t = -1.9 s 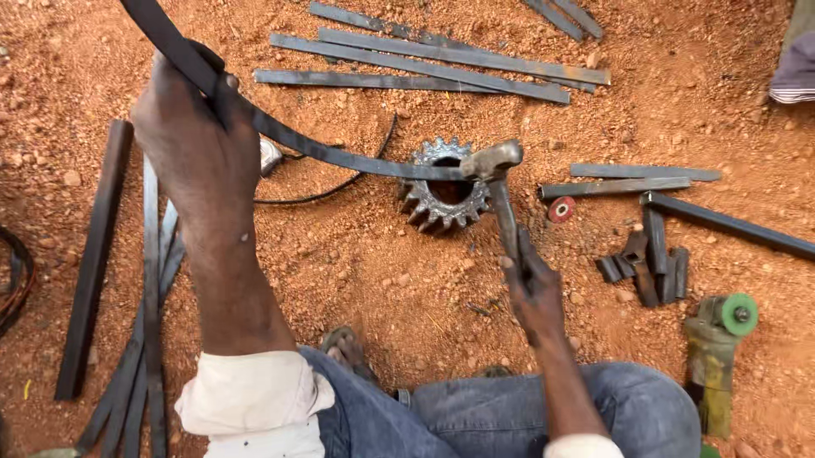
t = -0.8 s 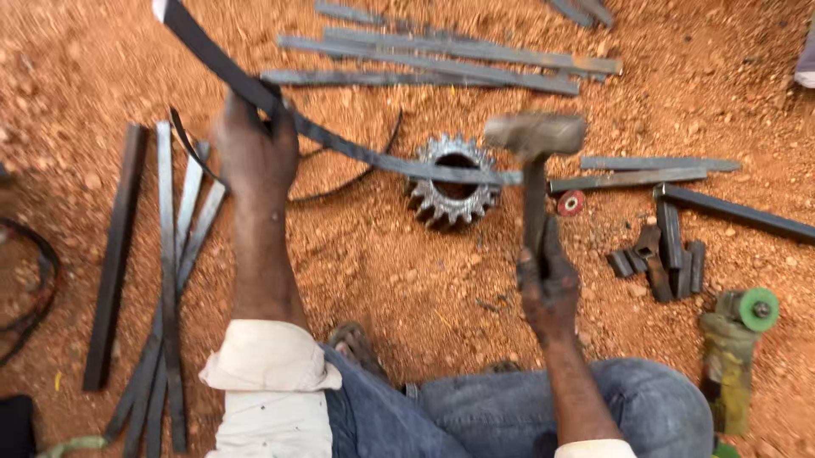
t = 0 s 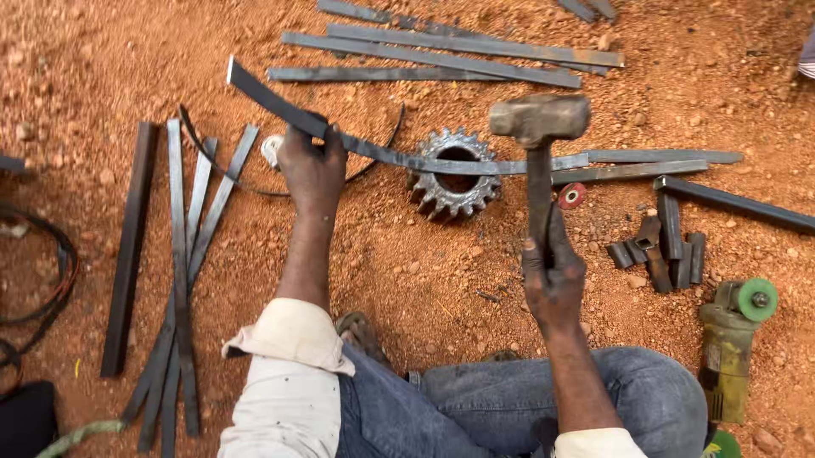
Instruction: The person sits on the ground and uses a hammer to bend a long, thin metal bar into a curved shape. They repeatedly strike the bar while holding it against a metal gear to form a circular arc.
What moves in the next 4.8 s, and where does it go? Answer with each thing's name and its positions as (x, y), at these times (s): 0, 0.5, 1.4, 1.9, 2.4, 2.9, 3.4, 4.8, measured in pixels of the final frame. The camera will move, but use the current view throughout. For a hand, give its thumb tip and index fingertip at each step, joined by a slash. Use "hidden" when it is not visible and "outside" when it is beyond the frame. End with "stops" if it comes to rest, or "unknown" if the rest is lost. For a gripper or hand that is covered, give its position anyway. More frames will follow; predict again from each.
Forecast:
long curved flat metal bar: (407, 162) (448, 155) (486, 164) (384, 171) (294, 197) (311, 188) (375, 278) (588, 187)
metal-handled hammer: (540, 184) (516, 189) (492, 204) (533, 255) (536, 245) stops
dark arc-shaped metal strip: (280, 195) (280, 195) (280, 195) (280, 195) (255, 180) (284, 180) (389, 291) (407, 315)
left hand: (334, 130)/(323, 127) (362, 132)/(353, 127) (392, 150)/(386, 147) (325, 155)/(316, 149) (205, 169)/(210, 174) (231, 153)/(215, 155) (328, 225)/(317, 231) (537, 193)/(562, 156)
right hand: (524, 246)/(540, 211) (515, 244)/(531, 208) (496, 247)/(508, 215) (507, 284)/(533, 256) (374, 176)/(352, 164) (369, 172)/(359, 172) (464, 298)/(449, 286) (630, 292)/(642, 287)

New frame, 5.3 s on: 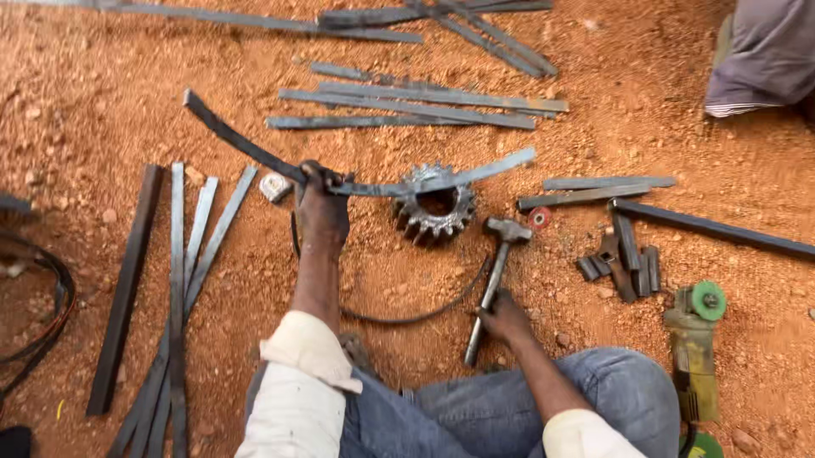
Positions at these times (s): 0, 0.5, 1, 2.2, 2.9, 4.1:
long curved flat metal bar: (357, 190) (295, 178) (284, 169) (316, 177) (368, 197) (415, 192)
metal-handled hammer: (494, 277) (520, 262) (515, 208) (478, 214) (484, 211) (459, 223)
left hand: (311, 163)/(321, 165) (211, 163)/(257, 162) (201, 145)/(255, 152) (247, 161)/(295, 165) (316, 176)/(322, 171) (361, 160)/(371, 176)
right hand: (476, 311)/(493, 295) (510, 278)/(510, 274) (498, 258)/(523, 228) (470, 251)/(488, 216) (475, 264)/(491, 225) (462, 259)/(475, 218)

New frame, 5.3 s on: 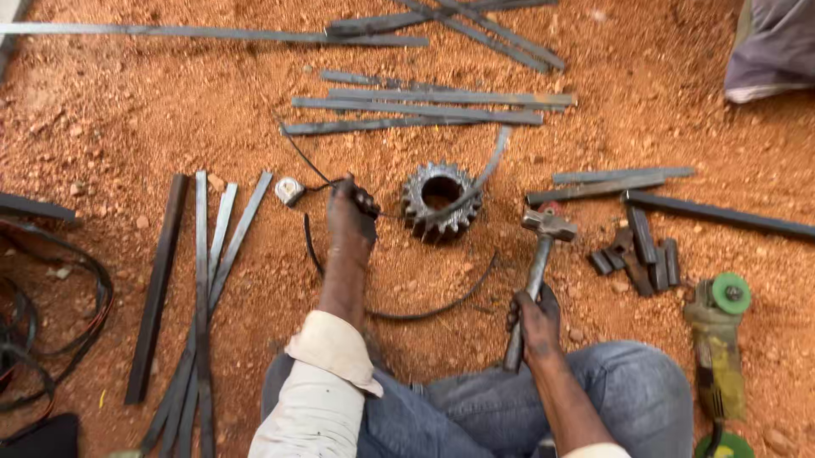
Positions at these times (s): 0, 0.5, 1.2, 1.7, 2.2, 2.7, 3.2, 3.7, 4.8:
long curved flat metal bar: (388, 215) (379, 222) (364, 322) (369, 319) (369, 316) (376, 316) (379, 316) (375, 314) (368, 313)
metal-handled hammer: (536, 277) (513, 279) (506, 269) stops
left hand: (344, 175)/(352, 183) (300, 188)/(329, 202) (291, 245)/(305, 253) (309, 277)/(299, 271) (313, 279)/(304, 274) (312, 276)/(305, 276) (312, 274)/(307, 274) (315, 272)/(311, 271) (308, 279)/(300, 279)
right hand: (518, 291)/(523, 284) (499, 304)/(508, 288) (482, 287)/(480, 286) (484, 272)/(486, 263) (478, 272)/(489, 265) (480, 271)/(477, 270) (480, 272)/(478, 270) (479, 276)/(482, 271) (477, 268)/(487, 251)

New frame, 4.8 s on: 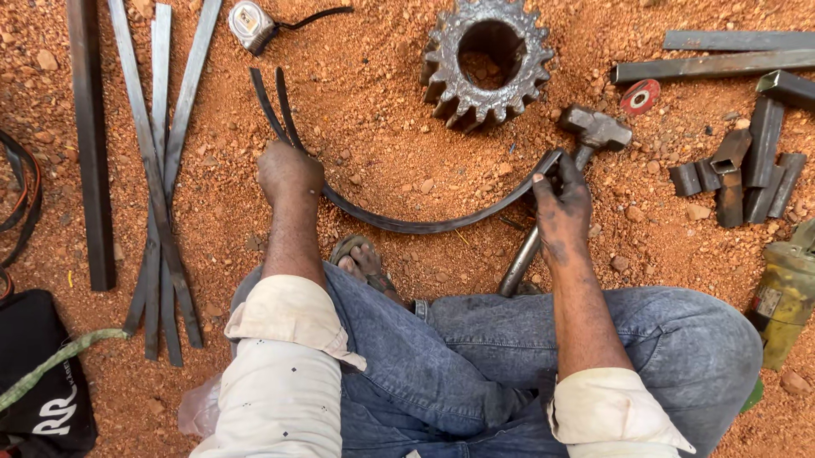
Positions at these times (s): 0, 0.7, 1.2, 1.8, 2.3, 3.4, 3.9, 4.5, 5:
long curved flat metal bar: (382, 223) (388, 222) (376, 197) (372, 4) (371, 13) (394, 48) (473, 48) (406, 41) (492, 48)
metal-handled hammer: (573, 168) (573, 168) (573, 168) (573, 184) (619, 129) (633, 101) (565, 103) (543, 109) (658, 105)
left hand: (305, 168)/(294, 167) (310, 165)/(297, 165) (284, 124)/(274, 122) outside outside outside outside outside outside
right hand: (535, 180)/(554, 153) (534, 177)/(559, 149) (559, 164)/(590, 131) (547, 208)/(574, 188) (567, 181)/(629, 129) (588, 166)/(660, 96) (544, 156)/(583, 104) (540, 163)/(578, 104) (620, 156)/(685, 95)

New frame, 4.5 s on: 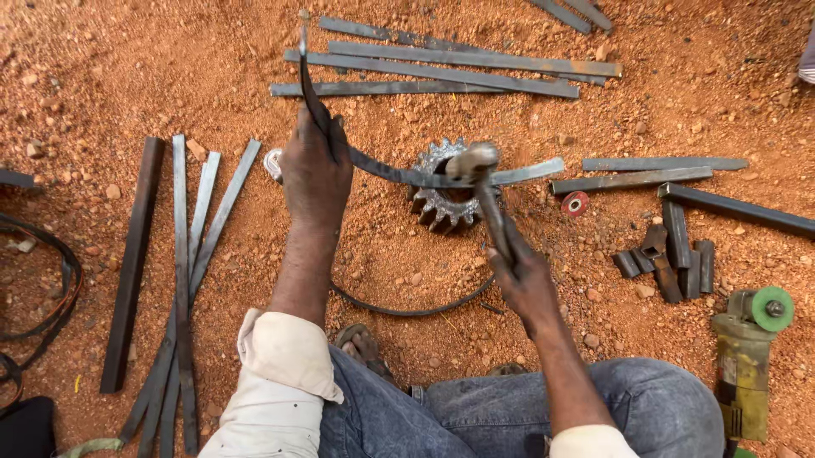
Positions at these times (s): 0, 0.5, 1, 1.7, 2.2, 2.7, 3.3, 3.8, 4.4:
long curved flat metal bar: (395, 174) (450, 177) (498, 177) (523, 168) (585, 149) (603, 160) (605, 150) (579, 163) (505, 183)
metal-handled hammer: (493, 216) (567, 210) (571, 205) (555, 209) (555, 198) (538, 198) (533, 210) stops
left hand: (338, 120)/(316, 103) (345, 125)/(342, 126) (348, 141)/(346, 153) (362, 153)/(360, 167) (400, 165)/(392, 175) (416, 174)/(415, 182) (418, 174)/(419, 181) (404, 174)/(402, 186) (360, 161)/(355, 178)
right hand: (495, 252)/(514, 211) (546, 241)/(577, 201) (545, 249)/(582, 205) (523, 249)/(559, 201) (527, 244)/(558, 201) (514, 246)/(543, 203) (516, 250)/(545, 203) (515, 245)/(541, 206) (511, 251)/(536, 209)

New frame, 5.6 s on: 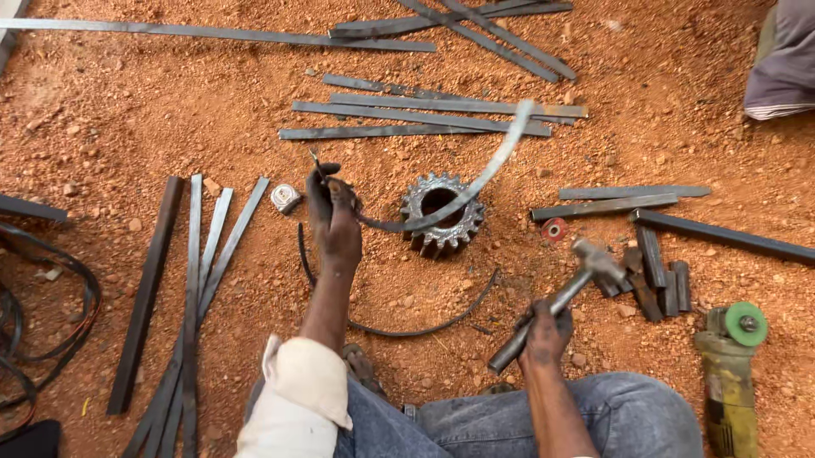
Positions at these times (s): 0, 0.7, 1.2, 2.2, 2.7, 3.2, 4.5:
long curved flat metal bar: (427, 221) (379, 355) (383, 357) (383, 342) (450, 230) (453, 239) (386, 335)
metal-handled hammer: (564, 296) (529, 293) stops
left hand: (337, 179)/(337, 165) (303, 249)/(304, 251) (300, 269)/(299, 258) (306, 246)/(302, 245) (328, 163)/(337, 170) (316, 184)/(325, 189) (305, 252)/(305, 246)
right hand: (536, 300)/(545, 298) (485, 302)/(490, 284) (480, 301)/(493, 293) (491, 285)/(493, 274) (591, 173)/(576, 195) (592, 198)/(580, 216) (483, 284)/(493, 282)

